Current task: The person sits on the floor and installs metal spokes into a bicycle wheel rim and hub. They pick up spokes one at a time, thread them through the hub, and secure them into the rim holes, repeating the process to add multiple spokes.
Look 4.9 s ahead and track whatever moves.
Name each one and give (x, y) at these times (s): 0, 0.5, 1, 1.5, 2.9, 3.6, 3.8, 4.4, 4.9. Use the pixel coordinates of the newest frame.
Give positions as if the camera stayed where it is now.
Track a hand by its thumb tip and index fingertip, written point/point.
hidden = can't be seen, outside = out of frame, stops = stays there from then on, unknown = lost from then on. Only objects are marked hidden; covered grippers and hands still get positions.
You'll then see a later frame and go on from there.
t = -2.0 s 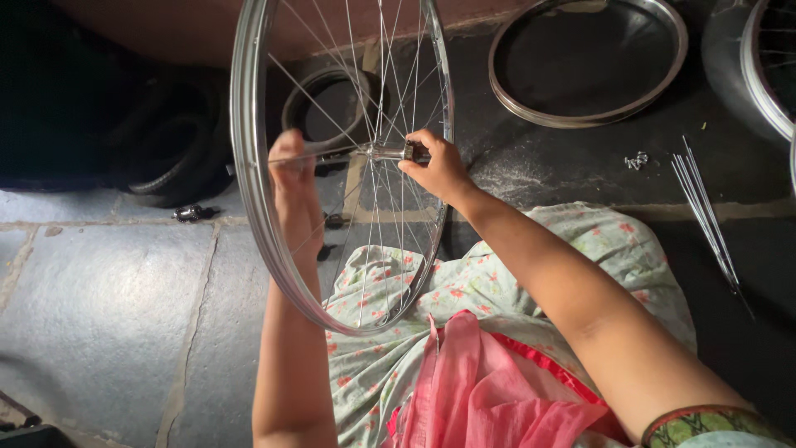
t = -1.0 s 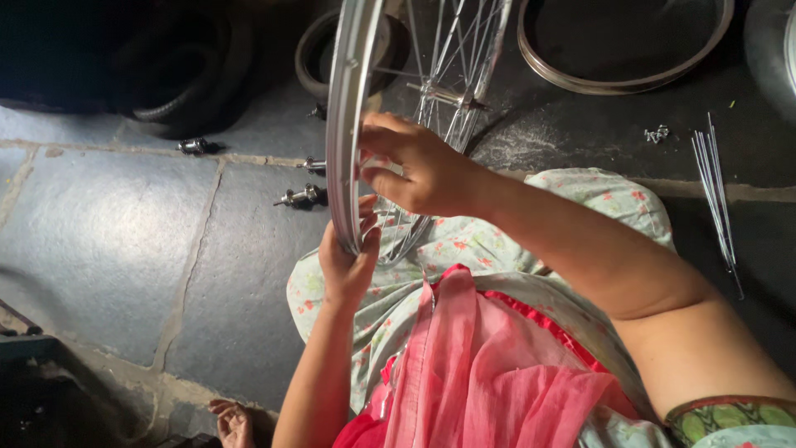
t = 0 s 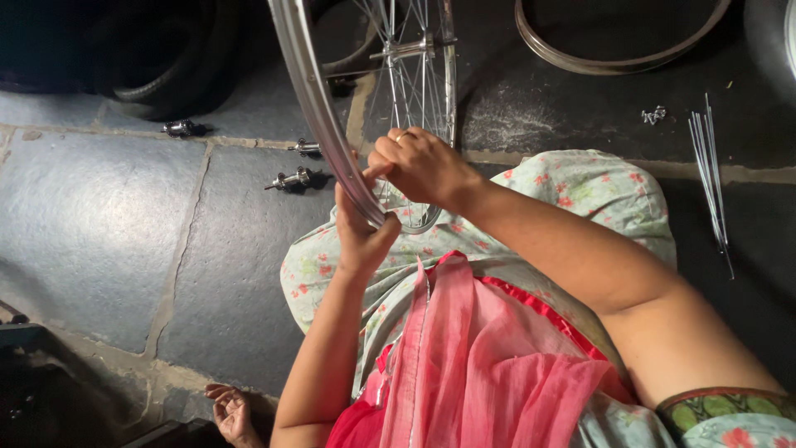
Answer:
partly laced silver bicycle wheel: (388, 68) (371, 65) (390, 74) (356, 110) (358, 101) (387, 100) (392, 94) (424, 73) (437, 90)
thin metal spoke: (378, 109) (366, 123) (368, 128) (363, 204) (372, 187) hidden hidden hidden hidden
left hand: (389, 218)/(358, 163) (380, 214)/(332, 156) (350, 205)/(317, 133) (353, 301)/(318, 257) (377, 282)/(347, 235) (401, 284)/(401, 266) (404, 272)/(393, 262) (453, 154)/(443, 137) (461, 156)/(477, 149)
right hand: (382, 163)/(387, 163) (377, 164)/(365, 131) (475, 169)/(469, 145) (499, 136)/(490, 128) (507, 154)/(503, 147) (503, 152)/(505, 152) (504, 141)/(505, 140) (468, 256)/(463, 255) (478, 257)/(473, 254)

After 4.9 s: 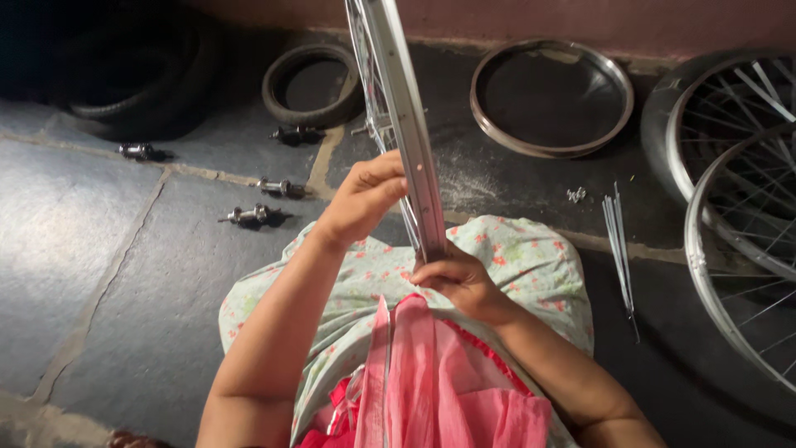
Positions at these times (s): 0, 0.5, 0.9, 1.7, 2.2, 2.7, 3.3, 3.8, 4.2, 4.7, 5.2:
left hand: (411, 185)/(425, 181) (444, 175)/(448, 178) (423, 178)/(429, 176) (435, 166)/(443, 165) (434, 166)/(442, 163) (431, 168)/(438, 165) (415, 176)/(428, 168) (421, 170)/(435, 175) (415, 175)/(430, 182) (413, 184)/(422, 181) (402, 191)/(416, 184)
right hand: (422, 286)/(417, 282) (431, 290)/(427, 288) (454, 282)/(444, 278) (446, 175)/(441, 166) (442, 174)/(443, 167) (437, 177)/(435, 166) (430, 195)/(422, 173) (442, 248)/(450, 223) (445, 254)/(447, 239) (430, 267)/(432, 250) (438, 267)/(433, 256)

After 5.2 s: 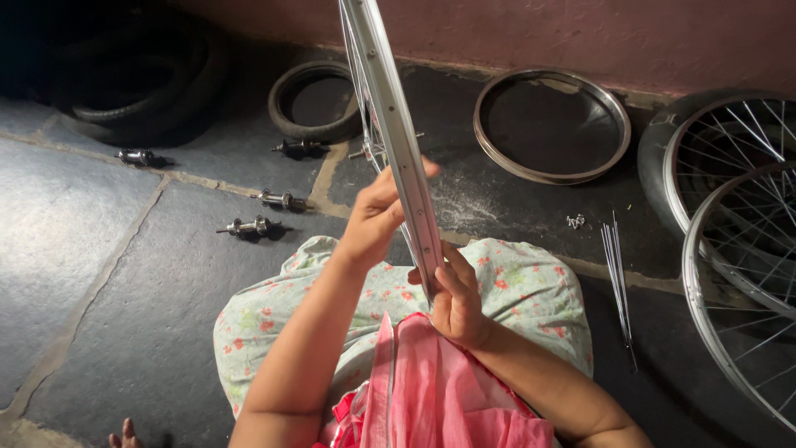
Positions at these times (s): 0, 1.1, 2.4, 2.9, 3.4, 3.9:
partly laced silver bicycle wheel: (393, 141) (389, 139) (398, 148) (370, 131) (372, 144) (368, 153)
left hand: (413, 206)/(425, 200) (404, 163)/(409, 165) (424, 235)/(435, 228) (350, 209)/(309, 149) (323, 219)/(305, 180) (308, 283)/(295, 248)
right hand: (442, 283)/(439, 271) (434, 282)/(433, 270) (442, 268)/(449, 233) (346, 289)/(339, 266) (389, 282)/(370, 272) (605, 302)/(640, 298)

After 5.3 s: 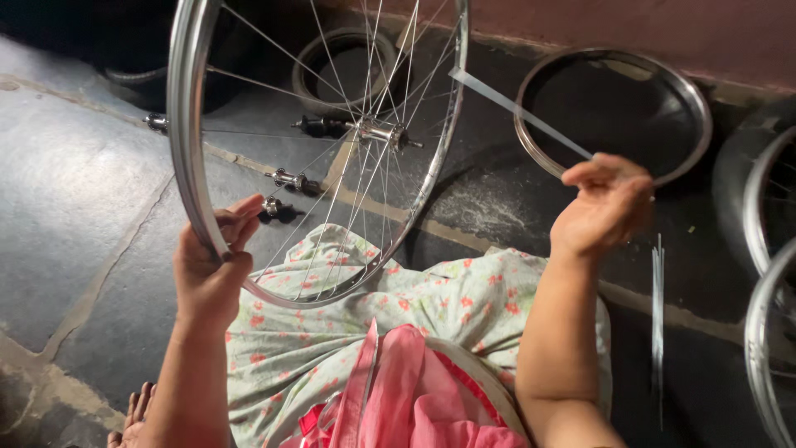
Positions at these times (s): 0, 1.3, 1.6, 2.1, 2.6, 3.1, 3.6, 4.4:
partly laced silver bicycle wheel: (348, 127) (344, 128) (351, 124) (364, 131) (373, 146) (356, 153) (355, 151) (363, 151)
thin metal spoke: (522, 115) (475, 162) (435, 156) (398, 137) (362, 134) (347, 148) (325, 143) (346, 68)
left hand: (245, 259)/(234, 218) (221, 252)/(204, 206) (229, 251)/(213, 206) (257, 260)/(243, 224) (268, 188)/(290, 162) (300, 133)/(300, 134) (264, 120)/(265, 126) (362, 18)/outside
right hand: (641, 186)/(602, 166) (571, 179)/(535, 177) (513, 182)/(504, 175) (431, 184)/(450, 142) (443, 170)/(438, 161) (435, 176)/(430, 163) stops

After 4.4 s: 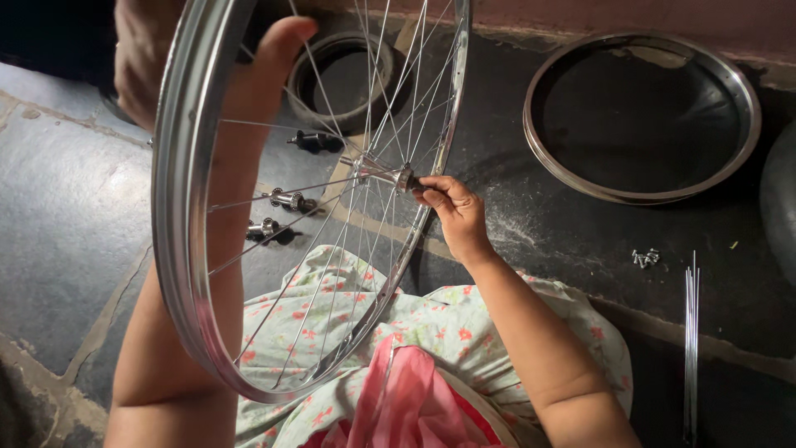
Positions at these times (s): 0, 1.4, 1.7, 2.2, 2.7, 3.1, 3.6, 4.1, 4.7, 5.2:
partly laced silver bicycle wheel: (348, 171) (334, 171) (343, 170) (324, 197) (320, 205) (334, 196) (355, 201) (330, 193) (374, 153) (333, 163)
thin metal spoke: (295, 100) (263, 214) (266, 198) hidden hidden hidden hidden hidden hidden hidden
left hand: (303, 43)/outside (163, 265)/(183, 259) (162, 230)/(189, 217) (251, 294)/(231, 209) (246, 312)/(186, 193) (253, 320)/(202, 200) (261, 317)/(223, 210) (261, 319)/(249, 225) (308, 288)/(302, 272) (242, 275)/(235, 242)
right hand: (426, 194)/(421, 183) (421, 203)/(418, 191) (405, 226)/(417, 180) (320, 203)/(310, 173) (219, 285)/(235, 232) (210, 302)/(291, 252) (240, 327)/(293, 279) (319, 304)/(305, 292) (334, 267)/(312, 248) (453, 259)/(447, 234)

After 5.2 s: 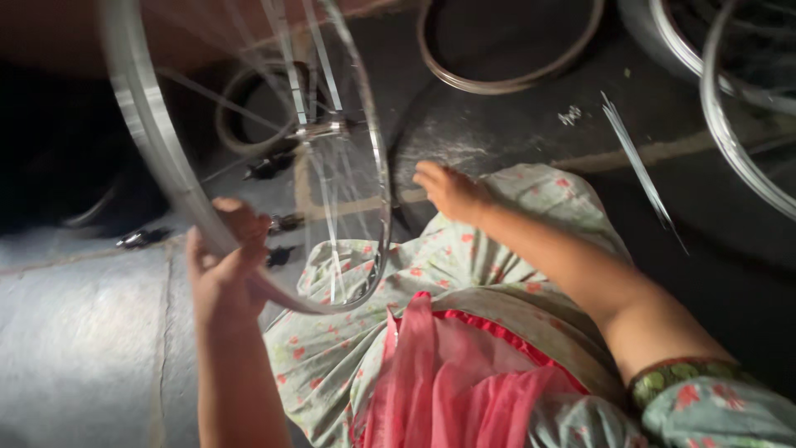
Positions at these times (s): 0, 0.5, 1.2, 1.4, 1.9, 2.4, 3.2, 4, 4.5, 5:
partly laced silver bicycle wheel: (286, 129) (280, 119) (271, 132) (271, 137) (326, 141) (332, 140) (324, 144) (325, 149) (313, 157) (312, 158)
small metal spoke nipple: hidden hidden hidden hidden hidden hidden hidden (429, 217) (389, 212) (381, 214)
left hand: (259, 249)/(241, 224) (254, 257)/(241, 256) (259, 265)/(245, 258) (279, 249)/(264, 249) (406, 199)/(395, 198) (393, 220)/(405, 209) (405, 204)/(408, 201) (391, 206)/(400, 203) stops
right hand: (424, 195)/(409, 177) (577, 112)/(572, 117) (595, 114)/(590, 114) (574, 104)/(575, 101) (430, 296)/(425, 288) (433, 290)/(427, 286) (432, 310)/(431, 304) (443, 216)/(437, 209) (401, 217)/(386, 216) (393, 218)/(380, 217)

